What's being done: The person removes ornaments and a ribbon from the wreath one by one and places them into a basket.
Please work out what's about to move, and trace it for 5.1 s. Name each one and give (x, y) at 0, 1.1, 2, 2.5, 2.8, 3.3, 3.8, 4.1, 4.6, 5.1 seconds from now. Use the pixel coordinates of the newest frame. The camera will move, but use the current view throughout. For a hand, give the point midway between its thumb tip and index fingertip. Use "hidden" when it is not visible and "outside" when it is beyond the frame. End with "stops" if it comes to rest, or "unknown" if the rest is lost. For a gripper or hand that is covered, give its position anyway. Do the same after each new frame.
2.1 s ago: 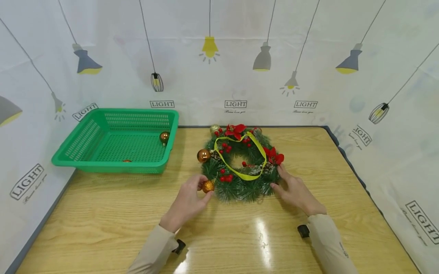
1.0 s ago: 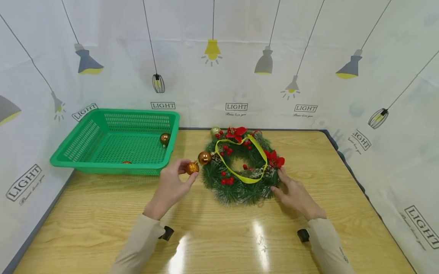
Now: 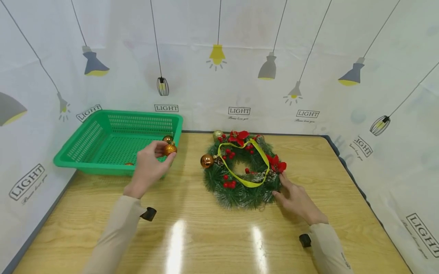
small matte orange ball ornament: (171, 150) (129, 142) (145, 148) stops
shiny copper ball ornament: (206, 161) (206, 161) (206, 161) (206, 161) (206, 161) (206, 161) (206, 161) (207, 160) (210, 157) (214, 153)
left hand: (175, 149) (136, 141) (140, 140) (166, 141) (176, 145) (194, 149) (206, 157) (210, 160) (212, 157) (217, 154)

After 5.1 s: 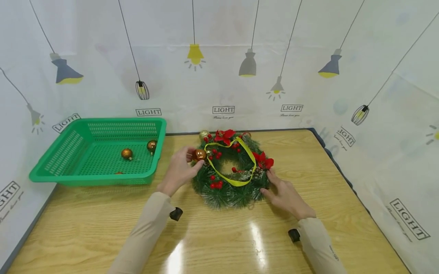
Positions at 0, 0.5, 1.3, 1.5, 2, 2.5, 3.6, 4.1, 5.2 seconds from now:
shiny copper ball ornament: (200, 155) (189, 153) (145, 148) (137, 148) (124, 151) (118, 150) (147, 152) stops
left hand: (203, 156) (191, 153) (150, 148) (141, 149) (129, 150) (123, 149) (129, 150) (155, 154) (194, 178)

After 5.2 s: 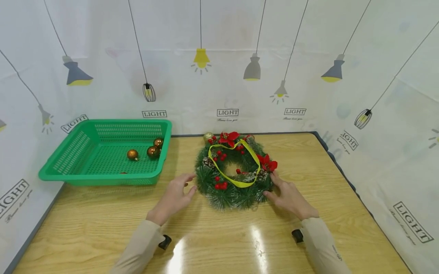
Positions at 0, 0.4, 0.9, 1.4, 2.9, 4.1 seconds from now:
pale gold textured ball ornament: (209, 137) (209, 137) (209, 137) (207, 138) (196, 147) (196, 150)
left hand: (199, 179) (203, 182) (206, 184) (207, 189) (210, 204) (200, 182)

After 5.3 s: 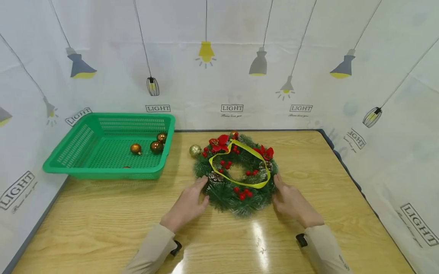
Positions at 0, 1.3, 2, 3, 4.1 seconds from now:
pale gold textured ball ornament: (195, 151) (192, 157) (192, 159) (192, 159) (188, 170)
left hand: (209, 184) (213, 191) (208, 180) (208, 174) (210, 187)
right hand: (271, 183) (276, 179) (280, 182) (272, 193) (276, 187)

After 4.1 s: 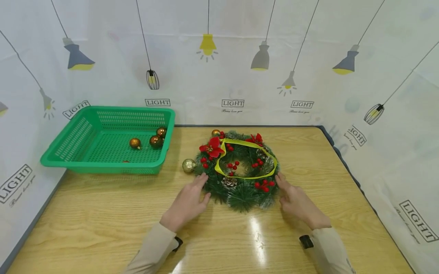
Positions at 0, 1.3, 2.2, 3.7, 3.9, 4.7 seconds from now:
pale gold textured ball ornament: (189, 166) (189, 173) hidden (194, 181) (194, 183) (196, 192)
left hand: (210, 183) (213, 189) (197, 162) (203, 170) (203, 172) (205, 179)
right hand: (276, 183) (277, 179) (282, 187) (274, 192) (276, 190) (278, 187)

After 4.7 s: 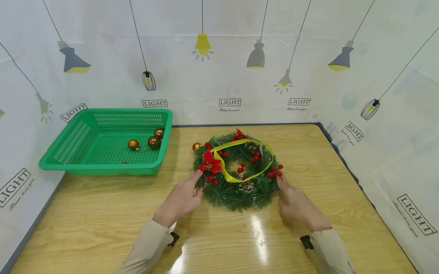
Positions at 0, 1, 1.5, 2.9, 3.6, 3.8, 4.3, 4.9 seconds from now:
pale gold textured ball ornament: (195, 192) (203, 200) (202, 201) (213, 207) (212, 205) (212, 206) (212, 201) (214, 191)
left hand: (203, 178) (205, 183) (200, 170) (202, 178) (215, 202) (215, 203) (216, 200) (218, 189)
right hand: (276, 185) (279, 178) (273, 194) (273, 189) stops

